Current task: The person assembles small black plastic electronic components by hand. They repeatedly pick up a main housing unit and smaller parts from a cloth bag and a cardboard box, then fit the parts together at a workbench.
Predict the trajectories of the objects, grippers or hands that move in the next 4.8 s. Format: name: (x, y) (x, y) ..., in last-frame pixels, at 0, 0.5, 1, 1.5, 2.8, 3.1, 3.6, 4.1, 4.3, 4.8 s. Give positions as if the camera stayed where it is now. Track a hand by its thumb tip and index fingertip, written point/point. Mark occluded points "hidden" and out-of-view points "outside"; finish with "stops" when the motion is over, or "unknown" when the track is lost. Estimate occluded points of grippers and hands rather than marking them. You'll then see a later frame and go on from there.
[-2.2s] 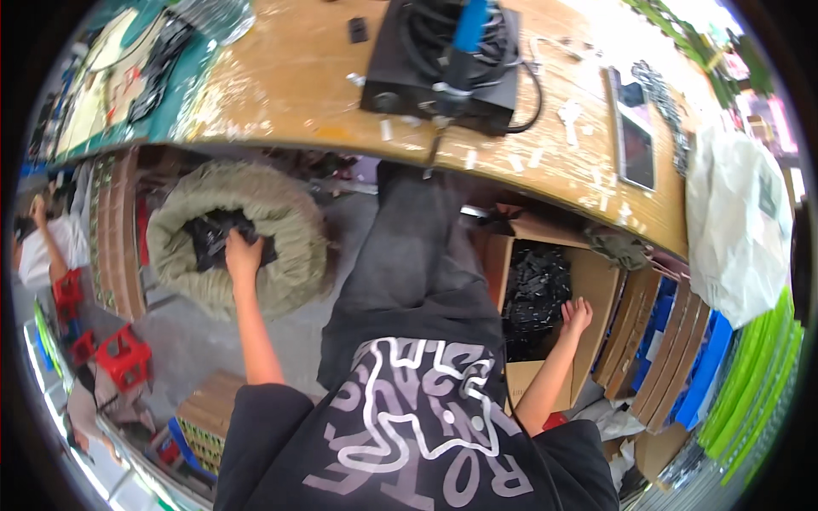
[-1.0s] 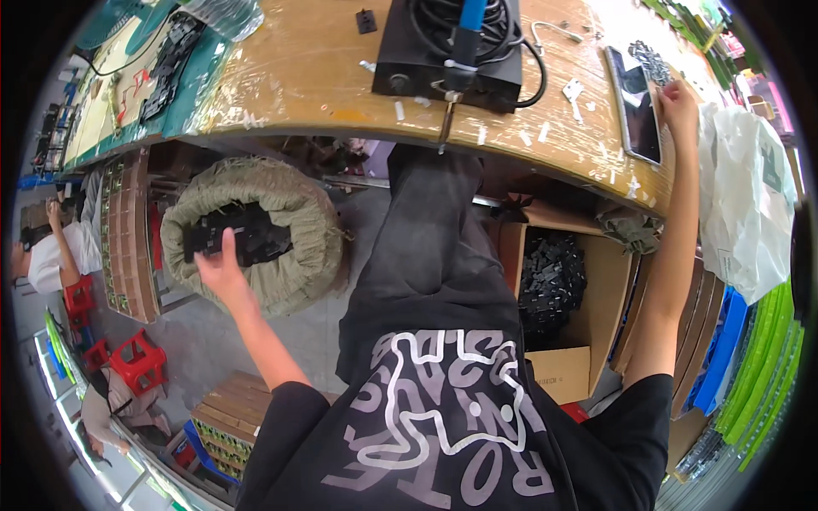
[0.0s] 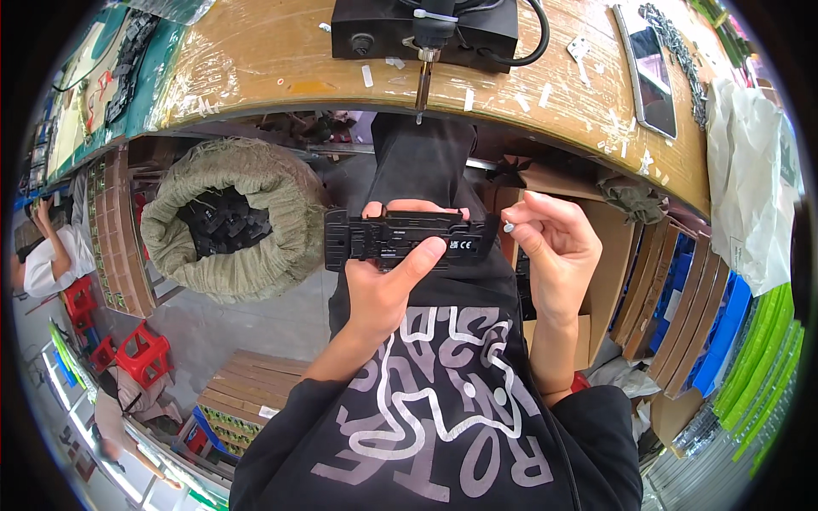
black plastic housing: (412, 239) (406, 251) (417, 271) (414, 302) (409, 204) (409, 203) (409, 202) stops
small metal contact: (509, 227) (493, 233) (496, 237) hidden hidden hidden hidden hidden hidden hidden
left hand: (438, 244)/(419, 218) (438, 256)/(406, 244) (450, 280)/(406, 270) (439, 238)/(462, 231) (399, 149)/(400, 133) (398, 147)/(399, 131) (398, 147)/(399, 131) (394, 145)/(395, 130) (394, 140)/(395, 124) (397, 138)/(397, 123)
right hand: (515, 230)/(529, 193) (502, 241)/(526, 193) (501, 241)/(517, 189) (479, 251)/(476, 235) (439, 244)/(435, 211) (439, 244)/(436, 211) (438, 242)/(435, 210) (434, 237)/(431, 205) (436, 233)/(433, 201) (439, 230)/(436, 200)

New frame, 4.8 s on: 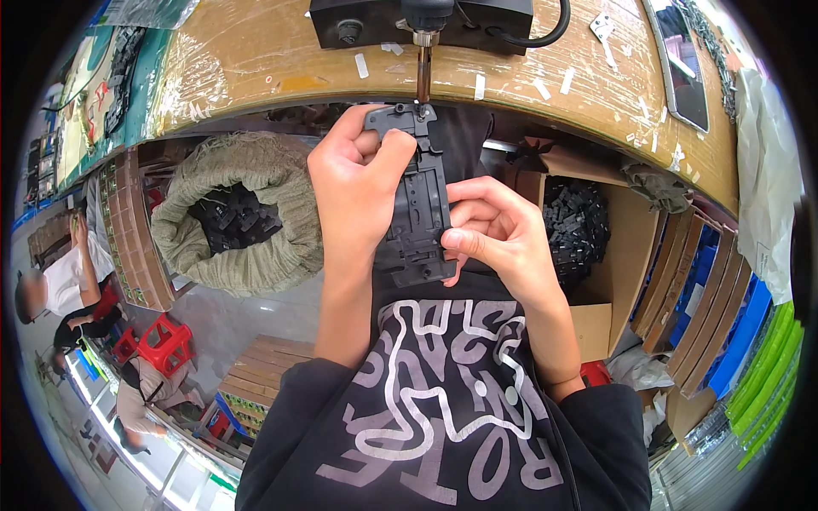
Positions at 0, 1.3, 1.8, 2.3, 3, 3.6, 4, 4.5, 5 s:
black plastic housing: hidden hidden hidden hidden hidden (223, 200) (241, 211) (225, 211) (231, 217)
left hand: (400, 131)/(401, 114) (406, 132)/(403, 112) (420, 137)/(418, 119) (225, 197)/(222, 200) (257, 197)/(241, 190) (254, 182)/(251, 189) (237, 223)/(231, 219) (231, 225)/(219, 225) (245, 217)/(233, 220)
right hand: (449, 233)/(447, 198) (453, 234)/(447, 197) (458, 224)/(459, 196) (592, 245)/(599, 242) (711, 71)/(717, 69) (709, 54)/(708, 51) (733, 118)/(733, 107) (746, 159)/(744, 150) (737, 190)/(734, 182)

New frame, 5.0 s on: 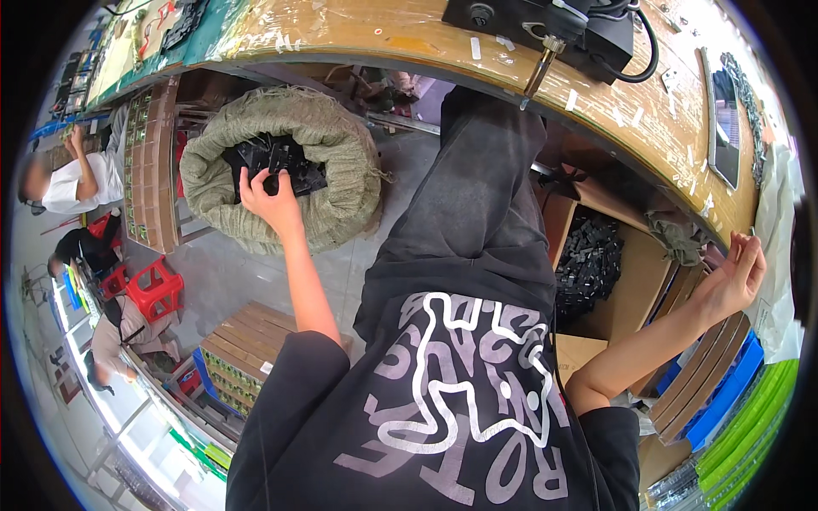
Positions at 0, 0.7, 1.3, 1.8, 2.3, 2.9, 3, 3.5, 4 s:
black plastic housing: (268, 169) (289, 142) (481, 231) (488, 237) (495, 240) (454, 298) (453, 295) (485, 201) (495, 190)
small metal contact: hidden (679, 239) (578, 251) (571, 243) (574, 239) (522, 281) (523, 275) hidden hidden
left hand: (283, 172)/(269, 172) (260, 157)/(249, 148) (445, 250)/(434, 199) (450, 264)/(438, 206) (465, 267)/(444, 236) (502, 259)/(520, 286) (500, 259)/(517, 277) (492, 139)/(491, 132) (499, 122)/(497, 116)
right hand: (751, 246)/(749, 239) (682, 244)/(681, 247) (576, 257)/(591, 253) (571, 248)/(586, 248) (579, 242)/(591, 243) (528, 282)/(543, 276) (530, 276)/(542, 269) (516, 254)/(509, 222) (511, 252)/(515, 211)

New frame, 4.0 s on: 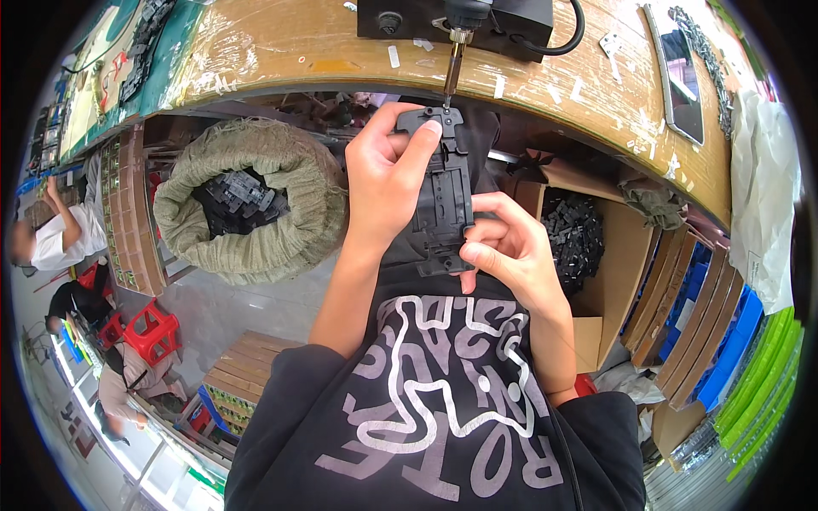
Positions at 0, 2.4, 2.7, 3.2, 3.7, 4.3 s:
left hand: (432, 123)/(431, 118) (429, 116)/(428, 108) (425, 112)/(425, 107) (430, 110)/(429, 110) (431, 108)/(432, 101) (432, 123)/(432, 122)

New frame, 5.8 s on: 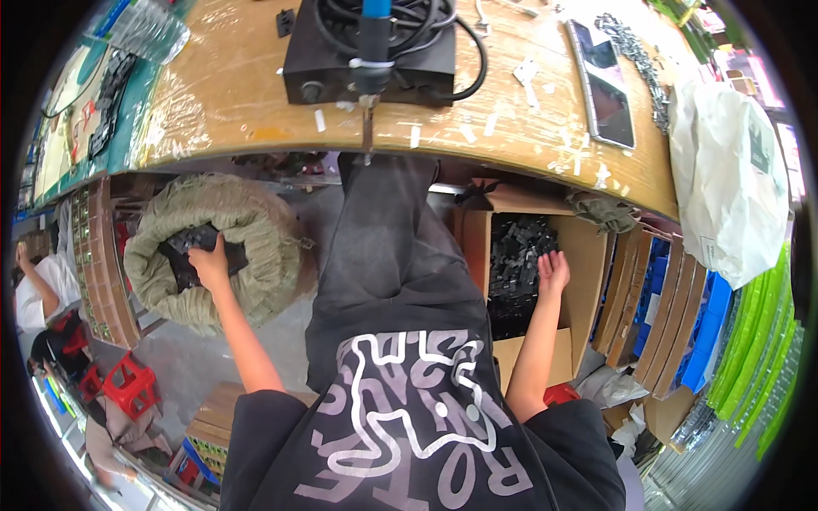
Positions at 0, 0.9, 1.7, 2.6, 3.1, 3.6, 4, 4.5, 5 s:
black plastic housing: (198, 240) (182, 271) (341, 269) (369, 255) (351, 272) (352, 285) (372, 286) (364, 302) (370, 243)
small metal contact: hidden hidden hidden (493, 228) (436, 258) (432, 261) (449, 249) hidden hidden
left hand: (220, 234)/(198, 249) (179, 278)/(171, 281) (355, 301)/(329, 288) (393, 283)/(382, 244) (385, 289)/(354, 252) (381, 295)/(350, 283) (395, 290)/(373, 251) (378, 255)/(410, 247) (364, 203)/(362, 183)
right hand: (564, 251)/(560, 252) (637, 67)/(636, 63) (644, 98)/(644, 93) (505, 233)/(507, 221) (447, 265)/(460, 245) (443, 268)/(454, 246) (449, 253)/(444, 241) (419, 244)/(411, 234) (399, 271)/(394, 240)

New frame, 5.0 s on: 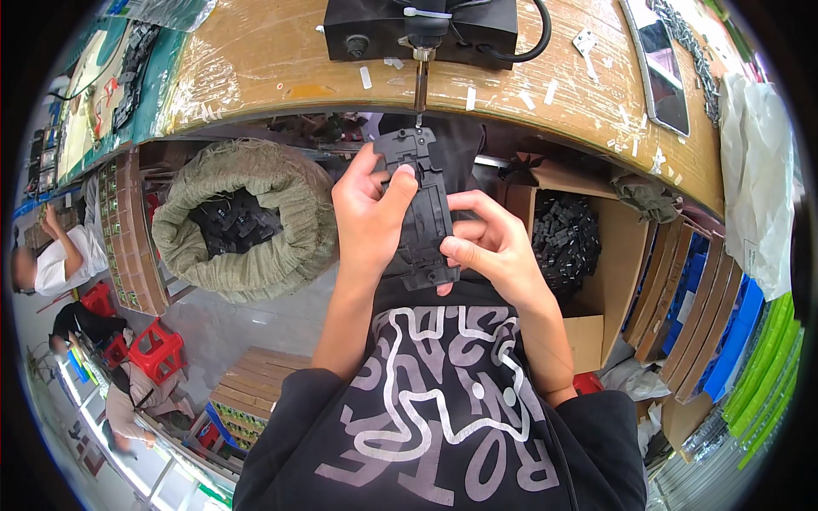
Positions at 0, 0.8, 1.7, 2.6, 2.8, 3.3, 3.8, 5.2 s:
left hand: (411, 168)/(409, 147) (411, 163)/(407, 142) (408, 159)/(406, 140) (408, 156)/(405, 135) (408, 153)/(405, 134) (408, 157)/(405, 136) (407, 153)/(405, 134) (245, 216)/(229, 213)
right hand: (446, 243)/(442, 209) (447, 240)/(444, 203) (445, 230)/(438, 201) (447, 229)/(441, 198) (448, 226)/(442, 195) (448, 231)/(442, 199) (450, 228)/(441, 196) (635, 234)/(641, 235)

